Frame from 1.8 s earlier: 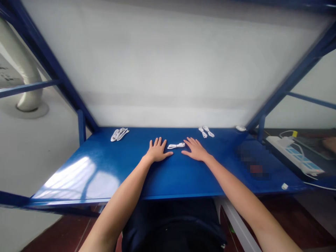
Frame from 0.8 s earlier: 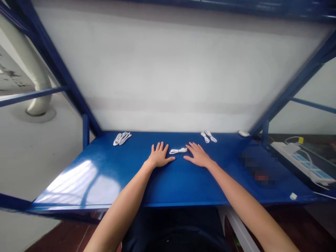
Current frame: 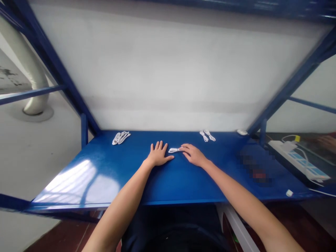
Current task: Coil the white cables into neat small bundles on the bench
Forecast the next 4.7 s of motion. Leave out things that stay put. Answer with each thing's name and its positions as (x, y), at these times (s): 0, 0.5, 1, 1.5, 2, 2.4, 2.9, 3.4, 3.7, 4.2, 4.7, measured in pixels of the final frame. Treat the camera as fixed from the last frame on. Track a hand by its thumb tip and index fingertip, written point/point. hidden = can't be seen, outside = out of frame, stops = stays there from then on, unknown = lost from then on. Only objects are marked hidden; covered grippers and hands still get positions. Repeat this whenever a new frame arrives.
white bundled cable: (177, 150) (192, 139) (201, 134) stops
white cable: (124, 138) (124, 138) (124, 138) (124, 138) (125, 136) (126, 136) (130, 136) (164, 148) (175, 154) (176, 153) (179, 150)
right hand: (184, 153)/(178, 149) (193, 142)/(192, 141) (201, 138)/(203, 136) (199, 137)/(201, 137) (195, 142)/(195, 140) (195, 142)/(194, 141) (194, 143)/(193, 142) (186, 149)/(186, 150) (180, 157)/(177, 155) (180, 156)/(178, 157) (189, 150)/(188, 150)

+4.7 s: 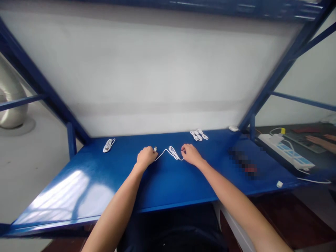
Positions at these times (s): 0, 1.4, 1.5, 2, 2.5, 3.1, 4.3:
white cable: (172, 153) (161, 161) (161, 161) (161, 162) (161, 156) (172, 156) (174, 154)
left hand: (154, 154)/(154, 155) (106, 161)/(105, 163) (106, 161)/(105, 163) (111, 160)/(109, 163) (143, 148)/(143, 149) (162, 153)/(161, 156) (174, 159)/(172, 154)
right hand: (183, 152)/(181, 151) (213, 149)/(213, 145) (212, 149)/(212, 145) (206, 148)/(206, 145) (179, 154)/(168, 152) (179, 155)/(175, 150) (177, 155)/(181, 157)

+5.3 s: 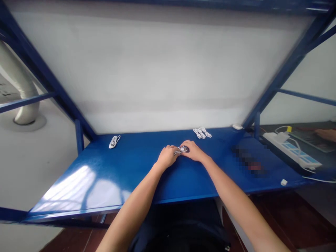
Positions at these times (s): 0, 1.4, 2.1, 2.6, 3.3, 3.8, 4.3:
white cable: (181, 150) (183, 150) (185, 151) (184, 151) (185, 152) (186, 151) (174, 141)
left hand: (179, 153)/(180, 152) (181, 152)/(181, 154) (186, 154)/(181, 156) (187, 155)/(182, 152) (187, 150)/(185, 159) (187, 149)/(184, 159) (173, 141)/(174, 149)
right hand: (182, 153)/(180, 148) (185, 143)/(183, 147) (184, 141)/(186, 148) (183, 142)/(188, 152) (182, 142)/(186, 153) (183, 143)/(186, 152) (212, 138)/(211, 139)

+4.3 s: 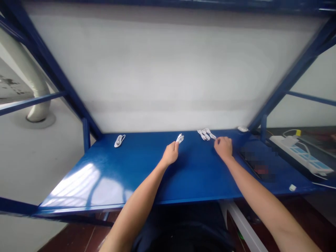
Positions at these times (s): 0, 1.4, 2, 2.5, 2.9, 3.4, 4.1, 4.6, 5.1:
white cable: (178, 141) (182, 141) (181, 142) (179, 139) (183, 142) (182, 142) (183, 144) (184, 145) (184, 146)
left hand: (178, 141)/(178, 149) (182, 141)/(181, 149) (181, 140)/(180, 149) (179, 138)/(179, 146) (183, 141)/(182, 149) (182, 141)/(182, 149) (181, 147)/(179, 150) (181, 151)/(181, 150) (183, 150)/(183, 153)
right hand: (217, 139)/(216, 140) (198, 141)/(198, 141) (184, 147)/(183, 146) (187, 145)/(185, 145) (186, 146)/(183, 147) (185, 145)/(184, 146) (181, 145)/(183, 150) (183, 146)/(184, 153) (183, 150)/(186, 153)

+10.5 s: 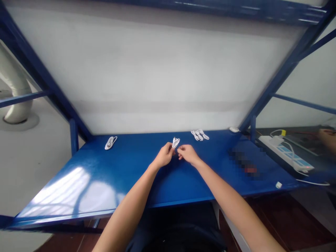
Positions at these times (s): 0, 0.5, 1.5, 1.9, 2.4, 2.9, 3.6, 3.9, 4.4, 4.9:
right hand: (177, 151)/(177, 152) (180, 148)/(179, 150) (175, 150)/(176, 151) (174, 150)/(175, 151) (176, 151)/(176, 151) (175, 151)/(177, 153) (178, 149)/(176, 150) (179, 149)/(176, 149) (179, 149)/(176, 151) (178, 146)/(175, 146)

